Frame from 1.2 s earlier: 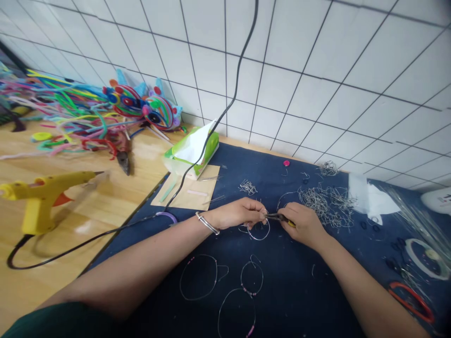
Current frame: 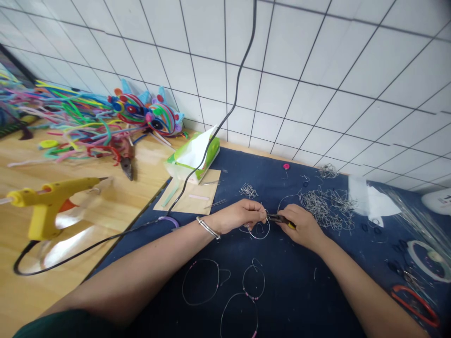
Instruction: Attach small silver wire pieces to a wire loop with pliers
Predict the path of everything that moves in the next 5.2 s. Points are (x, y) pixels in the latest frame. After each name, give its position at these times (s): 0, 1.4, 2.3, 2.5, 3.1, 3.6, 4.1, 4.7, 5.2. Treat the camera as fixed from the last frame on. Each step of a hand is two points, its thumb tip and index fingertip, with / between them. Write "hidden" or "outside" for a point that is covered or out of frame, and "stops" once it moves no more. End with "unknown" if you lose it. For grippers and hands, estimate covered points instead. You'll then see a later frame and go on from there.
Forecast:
yellow-handled pliers: (281, 220) (282, 218) (280, 222) (281, 223) (281, 225) (281, 224) (281, 225) (286, 212) (284, 213)
small silver wire loop: (259, 227) (262, 226) (259, 230) (259, 231) (258, 231) (258, 231) (258, 232) (261, 214) (264, 216)
left hand: (268, 215)/(266, 223) (268, 213)/(268, 220) (267, 220)/(268, 225) (267, 223)/(268, 226) (265, 225)/(267, 226) (266, 225)/(266, 226) (267, 225)/(267, 226) (263, 207)/(264, 210) (267, 207)/(265, 211)
right hand: (281, 223)/(278, 219) (283, 220)/(280, 216) (280, 224)/(285, 227) (281, 225)/(285, 227) (280, 226)/(284, 228) (279, 226)/(284, 227) (278, 225)/(284, 227) (285, 215)/(290, 218) (283, 217)/(287, 218)

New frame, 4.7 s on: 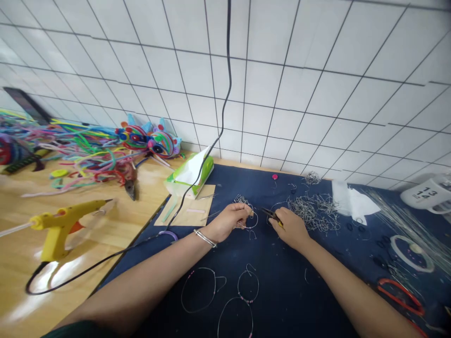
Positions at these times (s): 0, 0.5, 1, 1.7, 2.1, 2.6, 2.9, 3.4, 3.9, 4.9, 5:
small silver wire loop: (250, 220) (253, 222) (255, 220) (255, 220) (252, 223) (253, 223) (251, 220) (254, 222) (256, 228) (259, 237) (259, 237)
left hand: (251, 213)/(253, 216) (254, 212)/(254, 217) (254, 211)/(256, 213) (254, 211)/(254, 212) (257, 216)/(257, 214) (256, 214)/(255, 215) (251, 209)/(251, 212) (253, 211)/(252, 215) (257, 214)/(254, 222) (263, 224)/(260, 229) (263, 224)/(260, 229)
right hand: (273, 220)/(278, 222) (271, 222)/(275, 223) (273, 221)/(276, 222) (273, 222)/(277, 224) (272, 225)/(276, 227) (271, 225)/(276, 228) (272, 224)/(275, 224) (261, 232)/(268, 224) (264, 235)/(269, 223) (268, 228)/(269, 230) (268, 229)/(269, 230)

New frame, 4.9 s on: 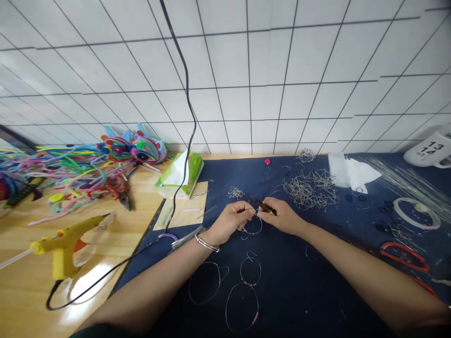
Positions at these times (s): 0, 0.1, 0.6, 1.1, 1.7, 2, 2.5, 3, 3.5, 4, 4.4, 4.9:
yellow-handled pliers: (266, 207) (266, 208) (266, 206) (266, 208) (266, 209) (266, 212) (274, 199) (266, 206) (271, 202) (269, 206) stops
small silver wire loop: (253, 224) (253, 224) (255, 225) (255, 226) (254, 225) (253, 227) (247, 212) (250, 212) (256, 214) (256, 218) stops
left hand: (255, 210)/(253, 216) (255, 211)/(254, 216) (256, 213)/(256, 217) (256, 214)/(255, 219) (255, 215)/(255, 218) (255, 216)/(256, 218) (246, 202)/(246, 206) (246, 202)/(247, 205) (249, 210)/(250, 213) stops
right hand: (261, 214)/(263, 215) (262, 214)/(263, 215) (263, 213)/(265, 216) (265, 216)/(266, 217) (265, 216)/(269, 218) (265, 217)/(268, 219) (268, 203)/(269, 205) (261, 212)/(263, 215) (266, 207)/(265, 211) (263, 212)/(263, 215) stops

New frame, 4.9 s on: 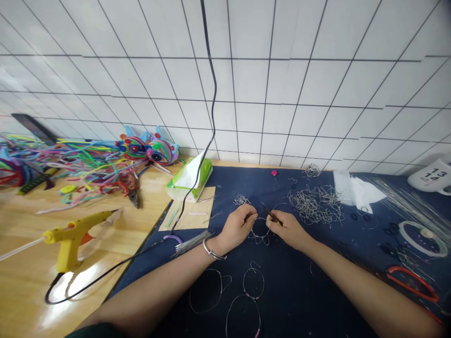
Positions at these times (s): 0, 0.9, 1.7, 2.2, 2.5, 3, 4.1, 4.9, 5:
small silver wire loop: (261, 227) (260, 229) (257, 227) (257, 227) (256, 228) (255, 226) (252, 224) (253, 227) (253, 228)
right hand: (270, 223)/(270, 226) (269, 224)/(271, 228) (269, 222)/(269, 226) (270, 225)/(270, 229) (268, 226)/(269, 229) (268, 224)/(269, 228) (276, 219)/(275, 218) (279, 225)/(279, 227) (278, 226)/(279, 228)

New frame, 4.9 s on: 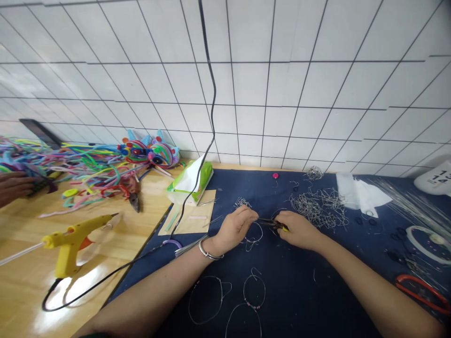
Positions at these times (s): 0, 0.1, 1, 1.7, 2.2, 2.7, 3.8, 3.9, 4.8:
yellow-handled pliers: (276, 224) (276, 226) (271, 230) (271, 230) (274, 225) (272, 229) (279, 230) (280, 234) (289, 235)
left hand: (253, 219)/(259, 219) (254, 219)/(260, 219) (252, 222)/(258, 223) (252, 224)/(258, 223) (250, 217)/(255, 220) (252, 221)/(257, 222) (252, 215)/(255, 214) (256, 221)/(258, 214) (258, 223)/(259, 228)
right hand: (280, 229)/(281, 232) (280, 230)/(280, 233) (272, 234)/(274, 236) (272, 235)/(274, 236) (274, 230)/(279, 232) (271, 235)/(276, 236) (276, 240)/(283, 234) (276, 245)/(280, 232) (270, 231)/(270, 234)

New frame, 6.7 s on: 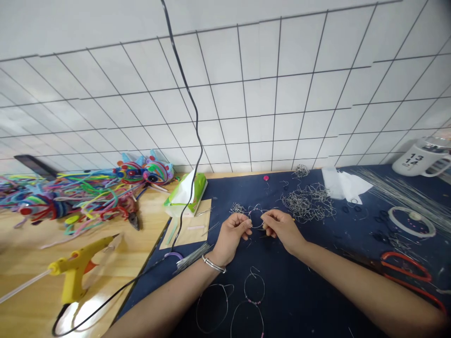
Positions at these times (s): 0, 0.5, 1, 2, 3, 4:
small silver wire loop: (256, 220) (253, 219) (252, 223) (251, 229) (261, 222) (258, 227)
right hand: (266, 216)/(263, 220) (259, 226)/(260, 234) (258, 227)/(257, 230) (256, 228)/(256, 233) (269, 214)/(268, 220) (260, 228)/(259, 224)

